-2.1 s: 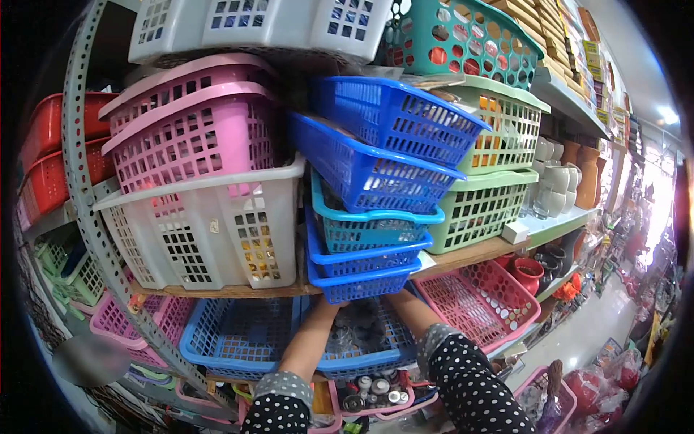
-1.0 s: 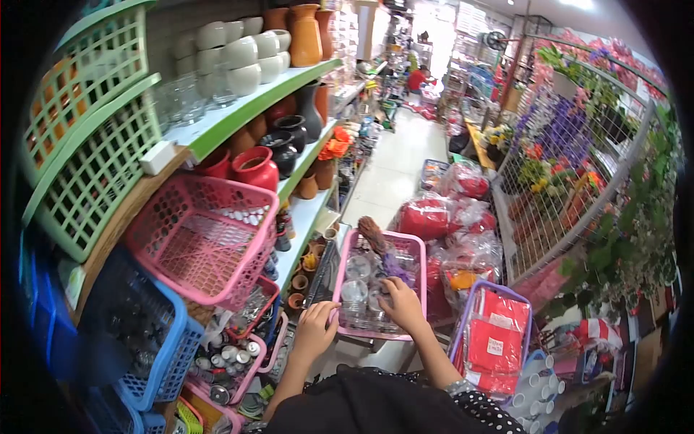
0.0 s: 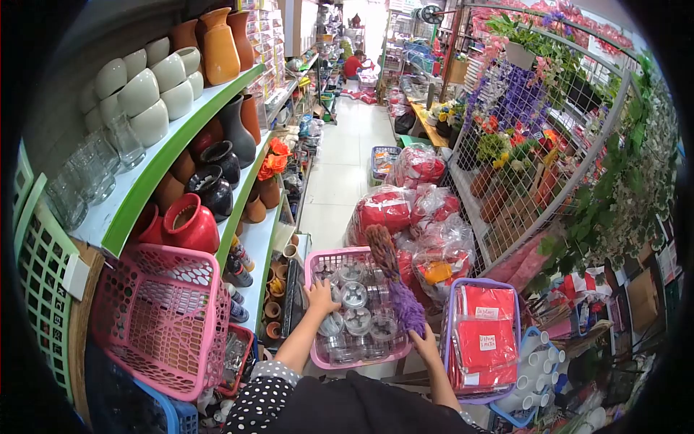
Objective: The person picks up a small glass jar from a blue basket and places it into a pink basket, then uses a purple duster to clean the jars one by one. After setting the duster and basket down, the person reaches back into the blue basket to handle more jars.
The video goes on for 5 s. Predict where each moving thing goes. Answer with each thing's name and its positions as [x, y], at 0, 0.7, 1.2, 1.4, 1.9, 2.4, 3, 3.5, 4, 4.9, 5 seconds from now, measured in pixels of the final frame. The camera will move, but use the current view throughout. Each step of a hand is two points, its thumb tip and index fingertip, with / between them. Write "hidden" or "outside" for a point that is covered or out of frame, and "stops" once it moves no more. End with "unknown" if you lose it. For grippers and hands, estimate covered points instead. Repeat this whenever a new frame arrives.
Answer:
purple and brown feather duster: [396, 282] [362, 299] [372, 308] [373, 310] [386, 303] [423, 265] [409, 277] [380, 315] [382, 320] [400, 283] [372, 324]
small clear glass jar: [323, 291] [324, 291] [347, 286] [351, 288] [358, 298] [365, 308] [358, 302] [369, 298] [367, 296] [362, 293] [354, 297]
left hand: [340, 305]/[324, 280] [312, 272]/[333, 263] [331, 278]/[350, 269] [334, 281]/[354, 273] [342, 285]/[363, 278] [347, 304]/[371, 293] [348, 305]/[357, 298] [361, 313]/[362, 302] [359, 310]/[360, 301] [368, 308]/[357, 295] [359, 306]/[350, 293]
right hand: [411, 333]/[415, 320] [410, 337]/[409, 332] [425, 345]/[424, 340] [427, 345]/[427, 342] [435, 344]/[433, 338] [442, 320]/[438, 317] [438, 336]/[434, 327] [437, 350]/[434, 343] [442, 349]/[440, 344] [440, 338]/[441, 331] [437, 349]/[437, 339]

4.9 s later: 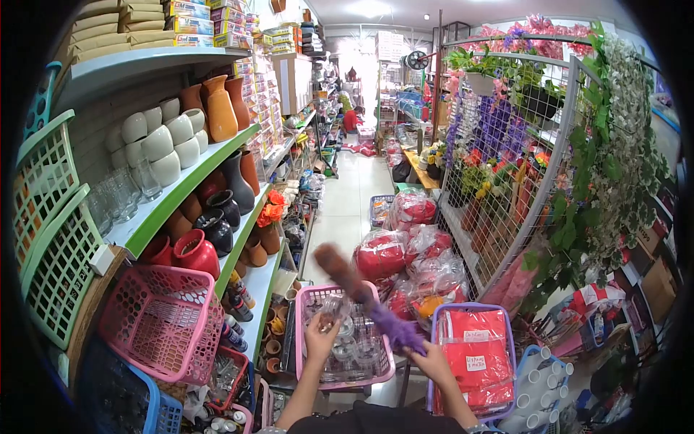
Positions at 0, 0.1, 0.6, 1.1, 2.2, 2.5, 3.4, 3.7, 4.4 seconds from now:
purple and brown feather duster: [371, 304] [345, 340] [362, 314] [357, 320] [357, 342] [349, 331] [353, 304] [346, 317] [334, 318]
small clear glass jar: [333, 310] [328, 315] [321, 315] [317, 317] [319, 325] [321, 327] [331, 318] [333, 316] [332, 327]
left hand: [338, 323]/[329, 312] [333, 323]/[324, 312] [334, 322]/[325, 317] [331, 323]/[317, 318] [298, 317]/[311, 307] [306, 314]/[318, 304] [316, 319]/[328, 314] [321, 319]/[336, 316] [320, 333]/[326, 327]
right hand: [407, 351]/[411, 347] [404, 360]/[406, 353] [407, 361]/[409, 351] [406, 362]/[409, 353] [412, 367]/[412, 359] [403, 362]/[404, 351] [383, 342]/[390, 338] [363, 346]/[369, 336] [341, 337]/[342, 310]

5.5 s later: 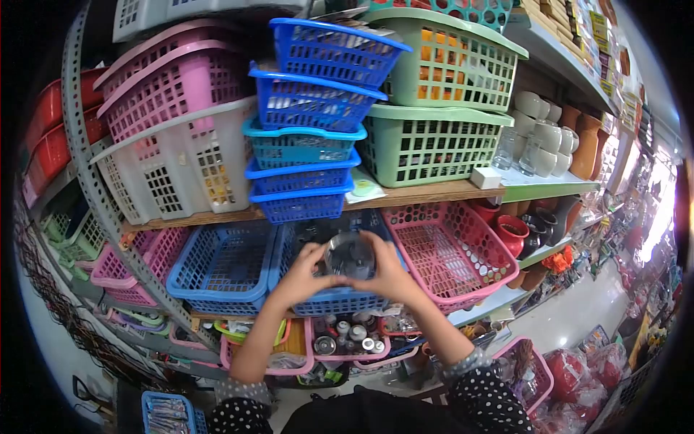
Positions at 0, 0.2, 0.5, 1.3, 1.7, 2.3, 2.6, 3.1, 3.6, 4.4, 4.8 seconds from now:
purple and brown feather duster: [525, 374] [525, 374] [525, 374] [525, 374] [525, 374] [525, 374] [524, 381] [550, 409] [563, 404] [543, 386] [517, 385]
small clear glass jar: [349, 257] [331, 229] [335, 234] hidden hidden hidden hidden hidden hidden hidden hidden
small clear glass jar: hidden hidden hidden hidden hidden hidden hidden [526, 367] [543, 365] [536, 364] [532, 363]
left hand: [342, 282]/[333, 245] [328, 248]/[326, 223] [329, 249]/[329, 226] [335, 228]/[337, 209] [418, 314]/[422, 289] [491, 392]/[499, 380] [501, 393]/[506, 382] [526, 383]/[530, 359] [544, 369]/[545, 360] [535, 347]/[545, 362] [526, 346]/[540, 362]
right hand: [350, 283]/[367, 233] [334, 249]/[351, 210] [336, 254]/[338, 235] [338, 229]/[342, 210] [420, 313]/[428, 282] [499, 412]/[519, 406] [501, 419]/[517, 417] outside outside [514, 433]/[515, 432] outside/[511, 433]

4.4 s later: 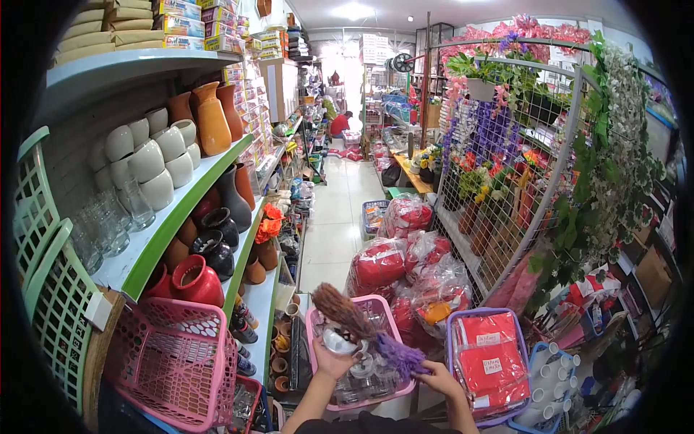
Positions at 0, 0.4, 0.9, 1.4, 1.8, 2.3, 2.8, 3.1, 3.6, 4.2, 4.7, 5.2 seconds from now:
purple and brown feather duster: [372, 334] [353, 360] [347, 359] [391, 322] [386, 322] [377, 334] [357, 347] [358, 344] [359, 354] [358, 350] [348, 353] [372, 331]
small clear glass jar: [339, 340] [336, 343] [327, 350] [335, 345] [342, 340] [335, 335] [336, 333] [334, 335] [337, 330] [337, 329] [326, 328] [329, 333]
left hand: [319, 333]/[343, 328] [312, 342]/[339, 335] [299, 346]/[327, 341] [310, 347]/[335, 339] [334, 343]/[345, 340] [332, 342]/[334, 336] [327, 343]/[331, 336] [333, 346]/[335, 338] [328, 340]/[330, 333] [330, 340]/[332, 330] [334, 342]/[328, 330] [336, 345]/[333, 335]
right hand: [410, 380]/[409, 375] [409, 387]/[409, 379] [398, 397]/[397, 387] [407, 375]/[408, 369] [407, 378]/[410, 371] [407, 385]/[410, 376] [398, 389]/[399, 380] [396, 389]/[397, 380] [401, 392]/[402, 382] [403, 392]/[402, 383] [396, 393]/[395, 382] [402, 383]/[405, 373]

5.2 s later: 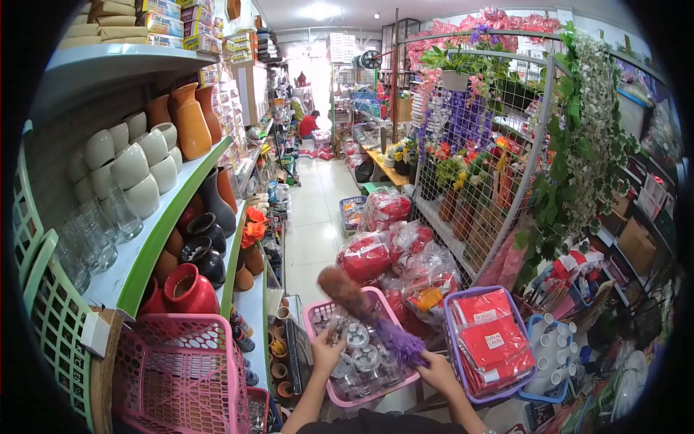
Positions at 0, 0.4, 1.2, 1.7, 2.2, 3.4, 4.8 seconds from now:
purple and brown feather duster: [376, 320] [365, 326] [378, 321] [383, 327] [384, 320] [358, 332] [359, 340]
small clear glass jar: [335, 328] [334, 331] [336, 327] [341, 324] [338, 324] [341, 323] [380, 383]
left hand: [344, 339]/[339, 329] [345, 338]/[339, 329] [345, 340]/[339, 328] [341, 337]/[339, 330] [324, 322]/[332, 312] [333, 321]/[343, 317] [375, 394]/[373, 385]
right hand: [416, 366]/[417, 356] [415, 368]/[415, 358] [414, 367]/[416, 361] [415, 369]/[416, 365] [417, 370]/[417, 361] [408, 361]/[408, 351] [389, 388]/[378, 353]

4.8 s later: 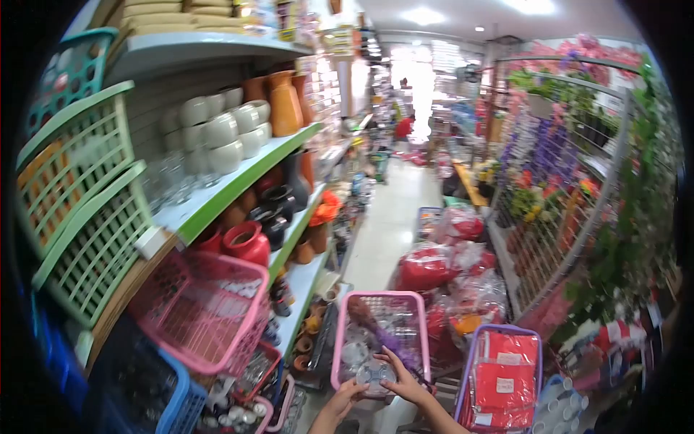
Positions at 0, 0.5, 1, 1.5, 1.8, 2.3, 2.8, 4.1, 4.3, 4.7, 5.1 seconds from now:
purple and brown feather duster: [383, 335] [383, 335] [383, 335] [383, 335] [383, 335] [383, 335] [383, 335] [432, 305] [430, 303] [424, 304] [393, 313]
small clear glass jar: [374, 376] [246, 423] [119, 398] [148, 391] [149, 395] hidden hidden hidden hidden hidden hidden
small clear glass jar: hidden hidden hidden hidden hidden hidden hidden [382, 330] [382, 329] [374, 301] [359, 299]
left hand: [365, 385]/[369, 378] outside/[243, 417] [114, 415]/[122, 408] [135, 393]/[141, 397] [152, 406]/[144, 401] [147, 419]/[137, 407] [307, 414]/[305, 406] [388, 342]/[378, 319] [388, 342]/[376, 318] [361, 292]/[380, 292] [350, 288]/[364, 284]
right hand: [378, 384]/[385, 348] outside/[230, 391] [134, 420]/[112, 371] [173, 398]/[149, 377] [173, 400]/[140, 371] [159, 412]/[135, 382] [342, 390]/[341, 371] [429, 357]/[435, 349] [427, 353]/[432, 348] [422, 360]/[434, 342] [411, 364]/[419, 344]

